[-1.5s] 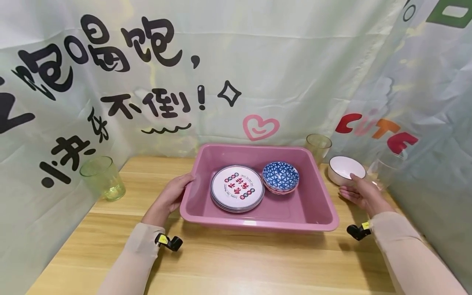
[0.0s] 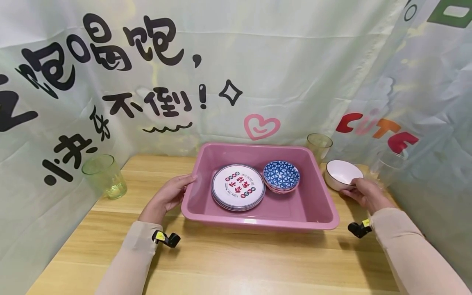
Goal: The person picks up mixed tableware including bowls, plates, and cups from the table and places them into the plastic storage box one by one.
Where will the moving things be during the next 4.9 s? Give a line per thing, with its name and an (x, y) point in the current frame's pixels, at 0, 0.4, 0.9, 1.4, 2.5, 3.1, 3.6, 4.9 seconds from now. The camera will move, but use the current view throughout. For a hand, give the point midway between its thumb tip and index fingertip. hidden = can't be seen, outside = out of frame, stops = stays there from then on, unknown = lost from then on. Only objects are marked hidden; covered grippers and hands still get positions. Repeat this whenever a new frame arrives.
white bowl with dark rim: hidden hidden (344, 177) (350, 170) (331, 156) (318, 154) (303, 154) (285, 161)
left hand: (201, 178) (201, 178) (201, 178) (202, 177) (208, 159) (242, 142) (272, 140) (277, 157)

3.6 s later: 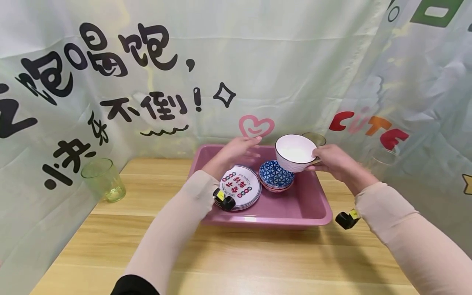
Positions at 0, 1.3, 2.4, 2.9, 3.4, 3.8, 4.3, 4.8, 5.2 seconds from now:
white bowl with dark rim: (296, 153) (280, 161) (277, 170) stops
left hand: (265, 140) (271, 156) (266, 170) (267, 166) (267, 167) (266, 164) (258, 157) (242, 151) (222, 150)
right hand: (314, 156) (296, 162) (295, 174) (296, 174) (297, 173) (299, 168) (309, 158) (319, 167) (315, 175)

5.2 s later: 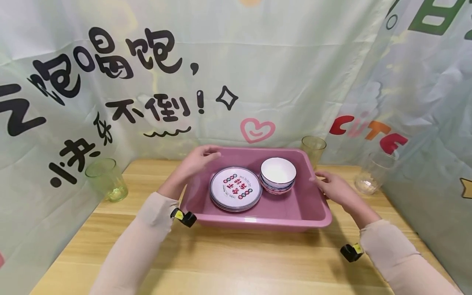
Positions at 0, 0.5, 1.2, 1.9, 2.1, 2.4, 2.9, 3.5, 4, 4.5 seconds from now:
green translucent cup: (107, 179) (107, 179) (107, 179) (107, 179) (107, 179) (107, 178) (108, 179) (108, 179) (113, 179) (120, 171)
left hand: (224, 152) (195, 155) (150, 165) (119, 178) (112, 180) (106, 180) (107, 179) (104, 173) (107, 172) (113, 164)

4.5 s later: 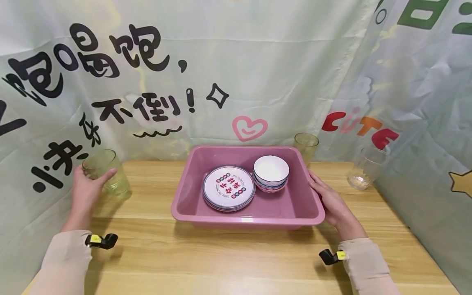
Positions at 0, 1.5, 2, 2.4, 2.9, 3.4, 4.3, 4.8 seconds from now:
green translucent cup: (107, 173) (168, 142) (199, 143) (220, 150) (236, 158) (245, 165) (266, 183) (266, 191)
left hand: (100, 166) (163, 132) (197, 132) (220, 138) (236, 146) (249, 155) (269, 175) (271, 184)
right hand: (313, 176) (315, 180) (315, 180) (317, 180) (319, 179) (317, 168) (280, 167) (278, 177)

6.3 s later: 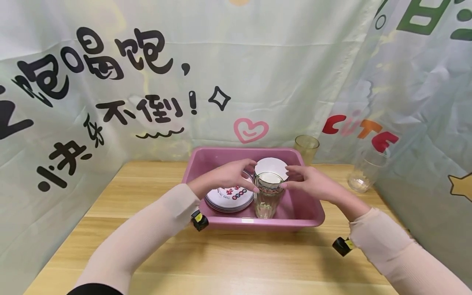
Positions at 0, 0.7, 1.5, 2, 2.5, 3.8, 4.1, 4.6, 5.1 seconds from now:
amber translucent cup: (306, 149) (306, 149) (306, 149) (306, 149) (305, 148) (310, 151) (314, 154) (322, 159) (328, 159)
left hand: (261, 176) (216, 163) (190, 175) (194, 180) stops
right hand: (288, 176) (313, 169) (326, 157) (323, 151) (317, 146) (320, 144) (324, 145) (333, 147) (340, 146)

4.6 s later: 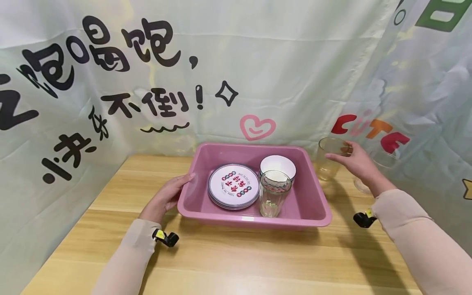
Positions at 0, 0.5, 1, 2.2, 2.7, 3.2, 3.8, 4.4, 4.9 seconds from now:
amber translucent cup: (331, 159) (338, 158) (339, 155) (309, 150) (295, 151) (286, 155) (282, 165) (279, 176) (278, 184)
left hand: (199, 177) (200, 178) (198, 176) (243, 144) (272, 137) (288, 143) (283, 153) (282, 166) (280, 173)
right hand: (343, 147) (350, 146) (352, 141) (324, 135) (308, 135) (298, 138) (293, 150) (288, 163) (288, 170)

